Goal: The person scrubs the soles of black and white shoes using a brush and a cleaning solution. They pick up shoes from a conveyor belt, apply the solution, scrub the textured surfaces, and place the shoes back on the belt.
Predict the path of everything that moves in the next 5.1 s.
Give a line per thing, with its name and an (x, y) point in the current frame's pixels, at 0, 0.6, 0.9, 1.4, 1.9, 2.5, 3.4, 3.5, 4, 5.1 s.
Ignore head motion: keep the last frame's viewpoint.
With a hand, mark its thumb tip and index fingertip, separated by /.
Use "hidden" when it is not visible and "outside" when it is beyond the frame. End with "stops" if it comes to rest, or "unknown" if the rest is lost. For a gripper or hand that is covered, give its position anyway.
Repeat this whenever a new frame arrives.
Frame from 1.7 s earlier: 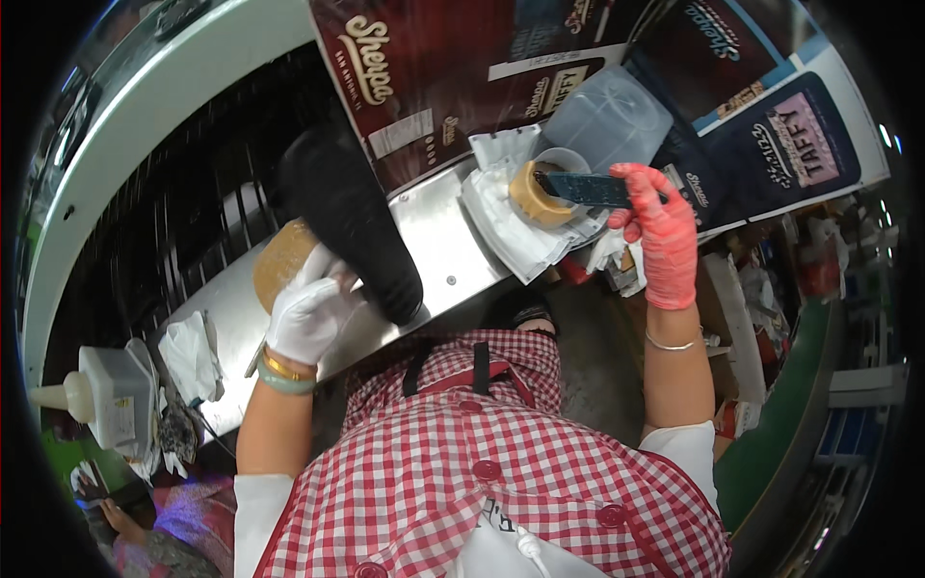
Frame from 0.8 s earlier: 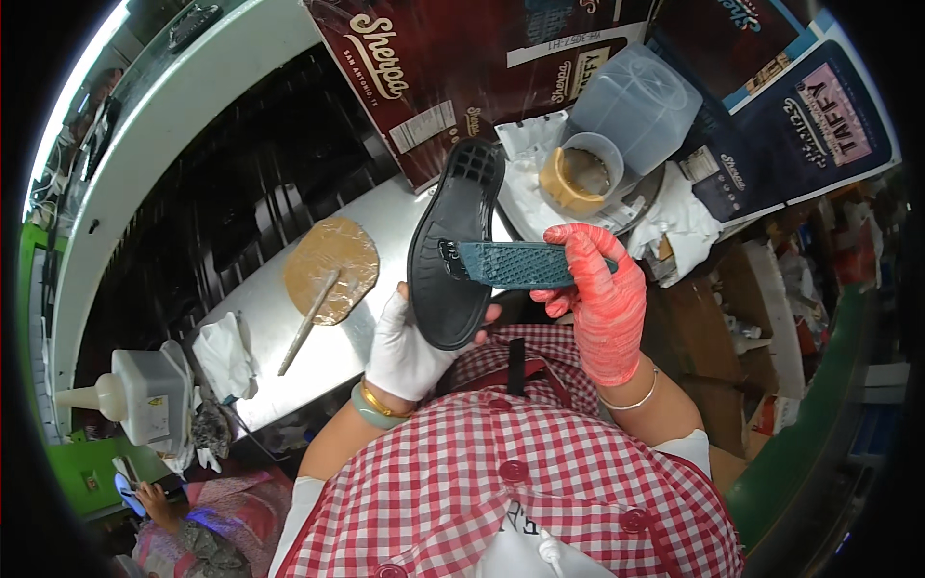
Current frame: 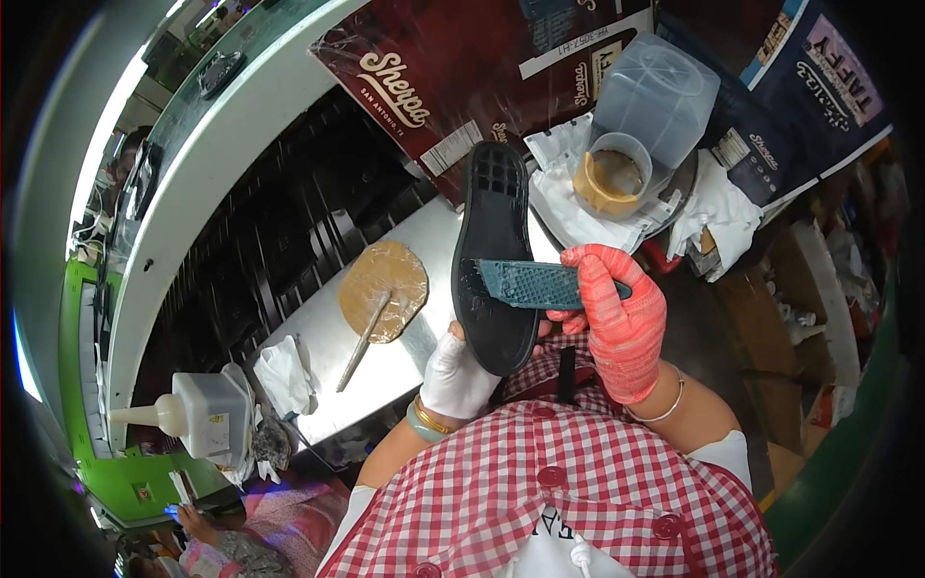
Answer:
teal brush: (543, 285) (572, 210) (563, 279) (549, 324) (511, 351) (431, 323) (482, 289) (494, 285) (464, 290) (575, 172)
black shoe sole: (494, 257) (502, 268) (504, 268) (511, 270) (510, 294) (469, 323) (475, 311) (476, 310) (479, 312) (318, 308)
left hand: (453, 324)/(505, 283) (469, 345)/(516, 300) (462, 338)/(515, 300) (453, 321)/(506, 295) (436, 311)/(493, 299) (412, 304)/(447, 321) (401, 279)/(433, 309) (402, 278)/(434, 308) (402, 291)/(440, 315) (243, 378)/(278, 346)
right hand: (588, 263)/(565, 260) (617, 191)/(592, 194) (605, 245)/(578, 253) (581, 294)/(563, 297) (533, 327)/(521, 323) (425, 303)/(432, 307) (481, 272)/(481, 274) (500, 268)/(499, 272) (506, 286)/(494, 272) (634, 186)/(621, 166)

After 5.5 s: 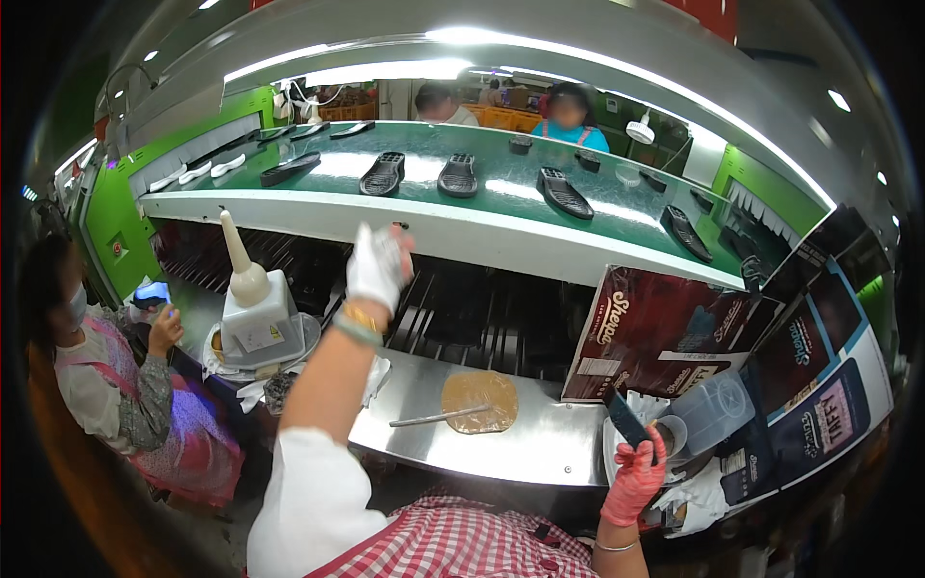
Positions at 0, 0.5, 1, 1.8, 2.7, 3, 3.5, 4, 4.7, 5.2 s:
teal brush: (630, 425) (582, 435) (570, 421) (561, 420) (559, 424) (557, 424) (557, 424) (565, 433) (577, 430) (569, 430)
left hand: (365, 233)/(397, 236) (490, 455)/(496, 445) (489, 454)/(499, 443) (489, 462)/(497, 452) (474, 488)/(492, 473) (474, 486)/(491, 471) (460, 482)/(487, 472) (468, 485)/(491, 474) stops
right hand: (646, 443)/(647, 430) (582, 461)/(592, 441) (548, 443)/(544, 431) (541, 444)/(537, 432) (539, 449)/(533, 436) (539, 448)/(533, 434) (539, 450)/(532, 436) (544, 456)/(546, 444) (557, 449)/(561, 449) (548, 446)/(556, 446)

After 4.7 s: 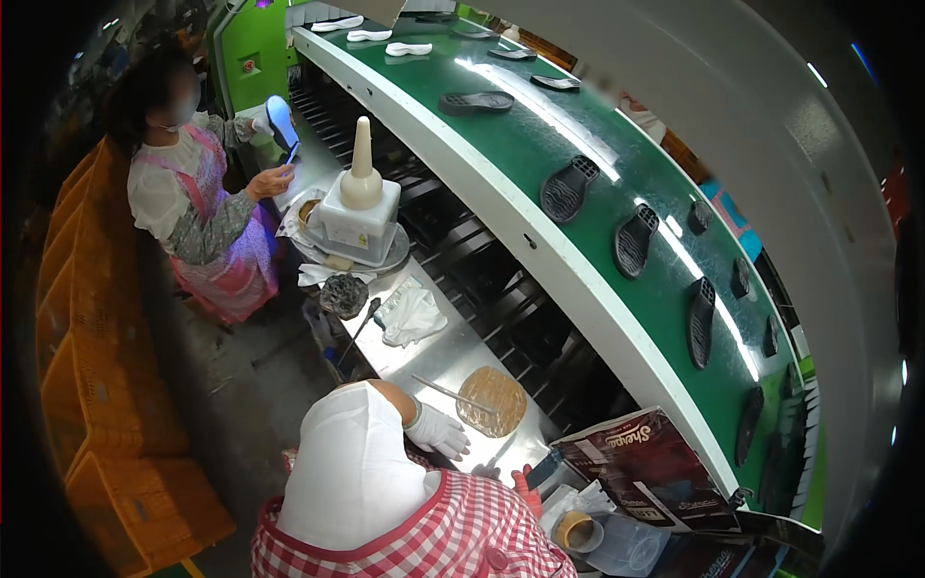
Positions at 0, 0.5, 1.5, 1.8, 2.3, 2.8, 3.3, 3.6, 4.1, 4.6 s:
teal brush: (542, 471) (535, 471) (509, 452) (506, 446) (510, 482) (528, 475) (580, 529) (581, 555) (583, 542) (577, 542)
black shoe sole: (476, 103) (476, 103) (476, 103) (476, 103) (488, 107) (520, 151) (514, 443) (523, 488) (521, 490) (507, 483)
left hand: (435, 452)/(460, 459) (434, 452)/(459, 458) (433, 449)/(440, 451) (483, 244)/(492, 228) (475, 119)/(464, 105) (488, 214)/(476, 171) (472, 464)/(499, 446) (501, 495)/(517, 489) (508, 489)/(523, 481) (498, 474)/(509, 474)
right hand: (516, 475)/(521, 473) (511, 473)/(518, 471) (476, 454)/(488, 454) (467, 468)/(475, 446) (471, 488)/(484, 473) (489, 487)/(508, 472) (565, 552)/(581, 545) (587, 563)/(591, 558) (589, 547)/(590, 542) (592, 552)/(588, 546)

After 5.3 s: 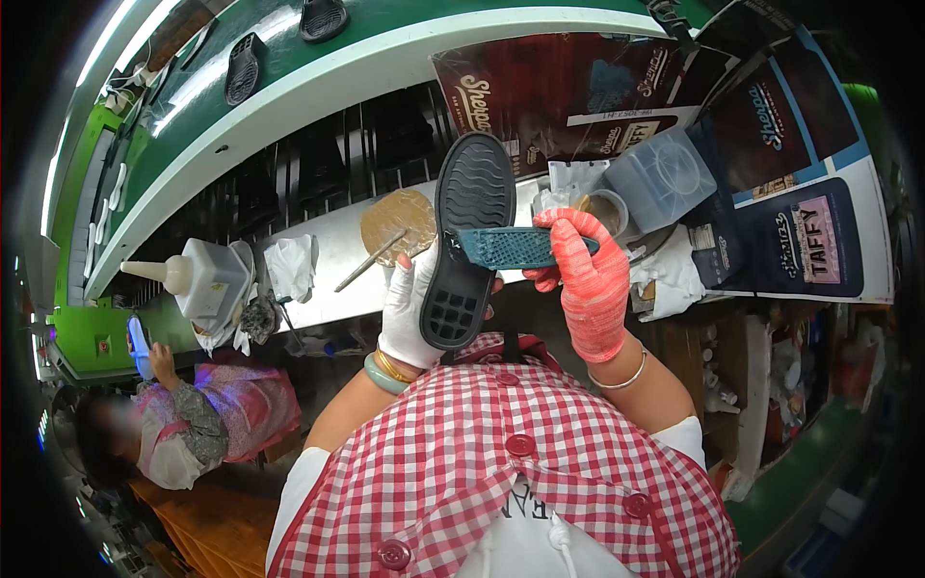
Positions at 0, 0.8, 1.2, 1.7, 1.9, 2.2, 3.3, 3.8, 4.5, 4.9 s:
teal brush: (517, 247) (503, 308) (497, 316) (488, 318) (487, 320) (517, 319) (607, 239) (542, 257) (579, 220) (592, 206)
black shoe sole: (467, 240) (479, 236) (508, 270) (510, 317) (513, 320) (514, 325) (477, 263) (499, 223) (514, 236) (521, 241)
left hand: (395, 253)/(463, 232) (408, 245)/(470, 224) (432, 242)/(503, 251) (469, 241)/(531, 291) (475, 241)/(530, 285) (474, 249)/(519, 312) (440, 275)/(478, 276) (456, 255)/(508, 247) (472, 293)/(519, 277) (482, 297)/(524, 283)
right hand: (562, 224)/(541, 221) (529, 292)/(516, 285) (527, 286)/(509, 287) (501, 274)/(496, 286) (495, 282)/(493, 292) (543, 286)/(535, 293) (638, 233)/(626, 232) (583, 246)/(563, 238) (619, 216)/(600, 207) (633, 201)/(613, 193)

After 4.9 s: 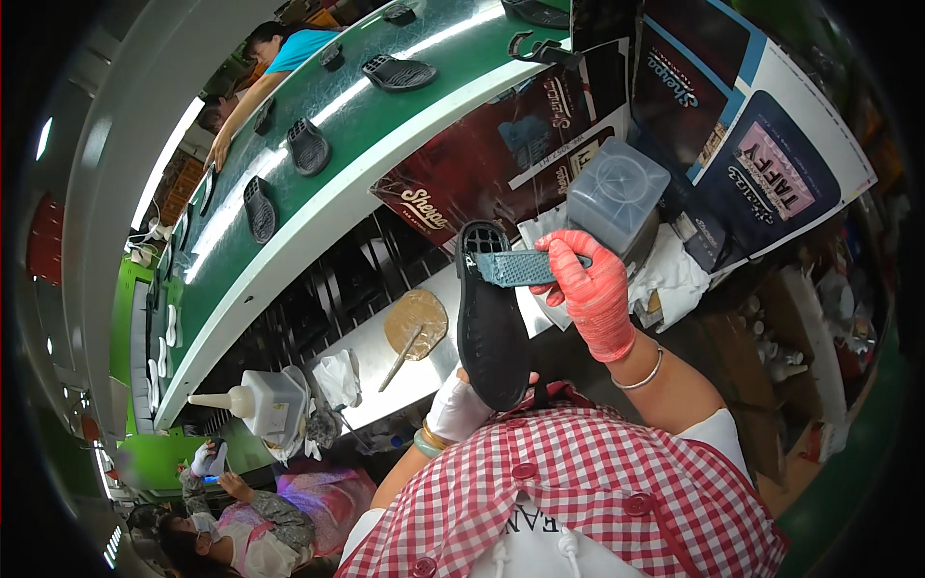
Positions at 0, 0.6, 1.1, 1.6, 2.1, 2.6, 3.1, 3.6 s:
teal brush: (523, 267) (521, 315) (513, 360) (484, 365) (485, 368) (505, 367) (534, 357) (475, 358)
black shoe sole: (490, 314) (492, 302) (498, 309) (497, 352) (514, 371) (517, 377) (507, 375) (494, 368)
left hand: (462, 370)/(508, 346) (457, 348)/(505, 326) (450, 338)/(495, 323) (457, 335)/(504, 339) (463, 341)/(496, 358) (462, 345)/(487, 358) (454, 338)/(489, 369) (464, 335)/(500, 349)
right hand: (556, 247)/(540, 247) (548, 290)/(534, 295) (531, 338)/(521, 340) (488, 337)/(487, 344) (478, 343)/(484, 350) (498, 350)/(499, 351) (538, 343)/(537, 342) (515, 384)/(500, 364)

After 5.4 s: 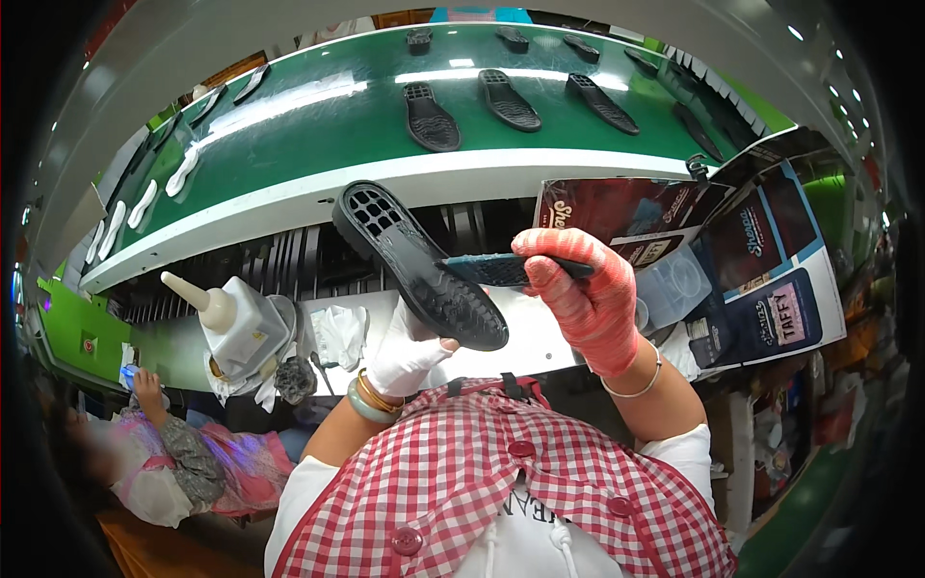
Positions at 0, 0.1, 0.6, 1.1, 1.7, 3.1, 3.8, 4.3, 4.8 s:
teal brush: (509, 269) (494, 270) (531, 279) (507, 273) (585, 239) (603, 303) (654, 337) (633, 326) (635, 325)
black shoe sole: (421, 266) (414, 266) (388, 270) (375, 311) (423, 222) (337, 131) stops
white shoe sole: (182, 171) (182, 171) (182, 171) (182, 171) (182, 171) hidden (279, 172) (521, 380) (531, 358)
left hand: (460, 348)/(453, 275) (451, 345)/(445, 272) (444, 340)/(415, 256) (462, 325)/(402, 253) (455, 313)/(423, 245) (194, 164)/(192, 172) (268, 177)/(286, 173) (507, 383)/(510, 362) (503, 351)/(528, 354)
right hand: (523, 270)/(527, 249) (515, 276)/(514, 252) (570, 253)/(557, 240) (527, 252)/(521, 247) (630, 242)/(621, 226) (639, 322)/(633, 313) (678, 339)/(672, 335) (644, 323)/(641, 321) (647, 323)/(644, 319)

